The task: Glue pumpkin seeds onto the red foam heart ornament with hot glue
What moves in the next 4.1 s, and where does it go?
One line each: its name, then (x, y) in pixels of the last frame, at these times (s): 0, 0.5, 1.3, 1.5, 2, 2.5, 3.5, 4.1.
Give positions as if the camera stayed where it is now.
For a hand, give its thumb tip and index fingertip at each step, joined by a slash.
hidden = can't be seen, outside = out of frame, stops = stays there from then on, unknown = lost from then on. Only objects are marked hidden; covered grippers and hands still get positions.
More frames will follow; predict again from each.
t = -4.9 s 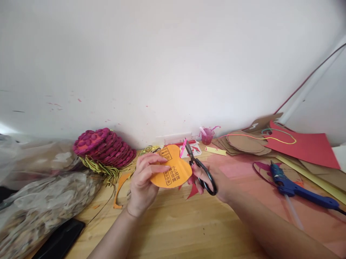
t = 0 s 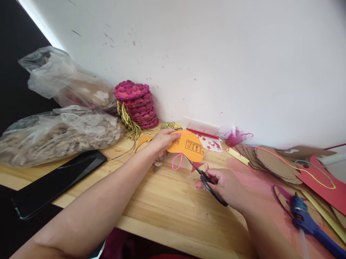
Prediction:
orange cardboard and red foam heart ornament: (185, 145) (186, 144) (186, 143) (186, 143) (186, 141) (187, 144) (188, 146) (190, 136)
black scissors: (205, 180) (207, 181) (207, 180) (206, 179) (205, 179) (206, 178) (204, 177) (212, 168)
right hand: (197, 185)/(211, 189) (198, 184)/(213, 187) (199, 183)/(212, 188) (200, 182)/(209, 189) (198, 184)/(210, 188) (198, 181)/(207, 185) (200, 180)/(200, 183) (203, 171)/(208, 173)

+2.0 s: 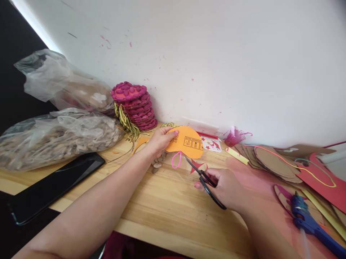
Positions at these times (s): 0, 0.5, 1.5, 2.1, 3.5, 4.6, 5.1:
orange cardboard and red foam heart ornament: (184, 142) (186, 144) (187, 147) (188, 137) (207, 150) (210, 156) (206, 167)
black scissors: (204, 180) (205, 179) (203, 178) (211, 168) (234, 160) (238, 165) (251, 154)
left hand: (182, 132)/(180, 133) (184, 134)/(182, 134) (184, 137)/(184, 135) (183, 134)/(180, 133) (203, 152)/(197, 140) (204, 151)/(206, 153) (204, 161)/(199, 164)
right hand: (197, 185)/(209, 188) (197, 182)/(206, 186) (199, 181)/(199, 184) (202, 172)/(206, 174) (218, 158)/(218, 162) (219, 164)/(220, 167) (237, 152)/(237, 154)

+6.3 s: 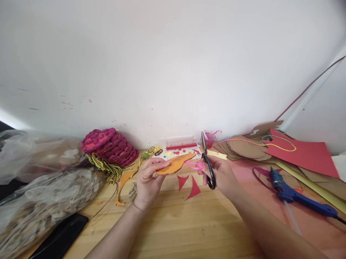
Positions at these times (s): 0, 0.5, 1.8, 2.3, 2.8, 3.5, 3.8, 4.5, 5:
orange cardboard and red foam heart ornament: (175, 165) (178, 168) (177, 161) (171, 163) (170, 162) (162, 158) stops
black scissors: (207, 161) (203, 163) (202, 164) (201, 163) (204, 164) (197, 174) stops
left hand: (167, 169)/(170, 164) (168, 172)/(177, 170) (154, 158)/(151, 144) (175, 170)/(173, 162) (176, 168)/(171, 160) (167, 163)/(161, 153) (168, 163)/(162, 153) stops
right hand: (195, 163)/(202, 170) (193, 168)/(194, 173) (190, 172)/(195, 170) (189, 178)/(191, 167) (189, 171)/(195, 169) (187, 175)/(193, 184) (187, 176)/(193, 184) (186, 175)/(194, 185) (187, 174)/(197, 186)

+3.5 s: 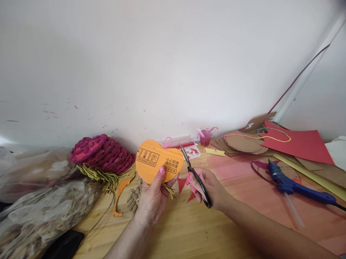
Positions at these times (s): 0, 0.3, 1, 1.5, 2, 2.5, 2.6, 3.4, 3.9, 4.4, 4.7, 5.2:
orange cardboard and red foam heart ornament: (158, 162) (158, 162) (158, 162) (158, 162) (158, 161) (158, 161) (158, 161) (158, 160) (144, 157) (138, 152) stops
black scissors: (195, 176) (195, 176) (194, 176) (195, 177) (196, 178) (195, 176) (195, 176) (197, 170) (208, 163) (218, 165) stops
left hand: (164, 167)/(157, 156) (164, 166)/(157, 157) (166, 167)/(159, 157) (165, 167)/(160, 158) (166, 168)/(161, 158) (165, 167)/(160, 158) (165, 167)/(161, 159) (164, 168)/(159, 159) (152, 162)/(146, 154) (146, 160)/(143, 153) stops
right hand: (186, 177)/(192, 185) (185, 178)/(192, 186) (185, 177)/(193, 186) (185, 176)/(196, 187) (185, 176)/(194, 186) (186, 175)/(195, 187) (186, 175)/(195, 187) (188, 169)/(196, 180) (207, 163)/(217, 168) (188, 168)/(185, 161) (182, 162)/(183, 162) (187, 177)/(183, 168)

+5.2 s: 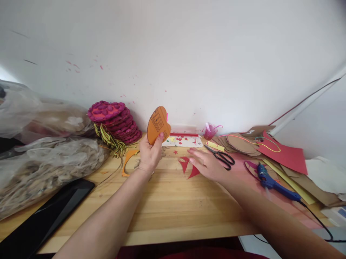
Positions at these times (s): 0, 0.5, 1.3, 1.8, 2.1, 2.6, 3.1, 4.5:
small red foam sliver: hidden (186, 159) (194, 159) (195, 162) (195, 167) stops
right hand: (191, 160)/(188, 152) (191, 170)/(190, 172) (196, 162)/(194, 157) (200, 160)/(198, 160) (198, 164)/(195, 165) (193, 158)/(192, 159) (192, 158)/(191, 157) (179, 148)/(179, 148)

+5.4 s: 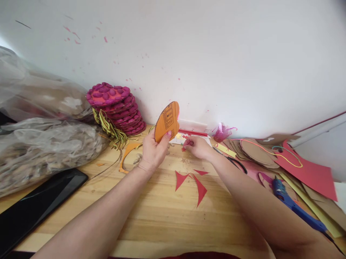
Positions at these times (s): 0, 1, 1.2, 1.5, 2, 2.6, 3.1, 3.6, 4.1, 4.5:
red foam scrap of two joined triangles: (200, 189) (200, 189) (200, 189) (200, 189) (200, 189) (200, 189) (198, 188) (196, 182) (186, 178) (179, 179)
small red foam sliver: (201, 173) (201, 173) (201, 173) (201, 173) (201, 173) (201, 173) (200, 173) (202, 179) (191, 174) hidden
small red star: (183, 149) (203, 135) (205, 141) hidden hidden hidden hidden hidden hidden hidden
right hand: (185, 146)/(185, 148) (199, 137)/(200, 135) (203, 142)/(204, 139) (202, 144)/(203, 140) (202, 144)/(202, 141) (206, 161)/(204, 163) (199, 191)/(200, 177) (201, 179)/(200, 183) (187, 181)/(187, 177) (186, 177)/(184, 182)

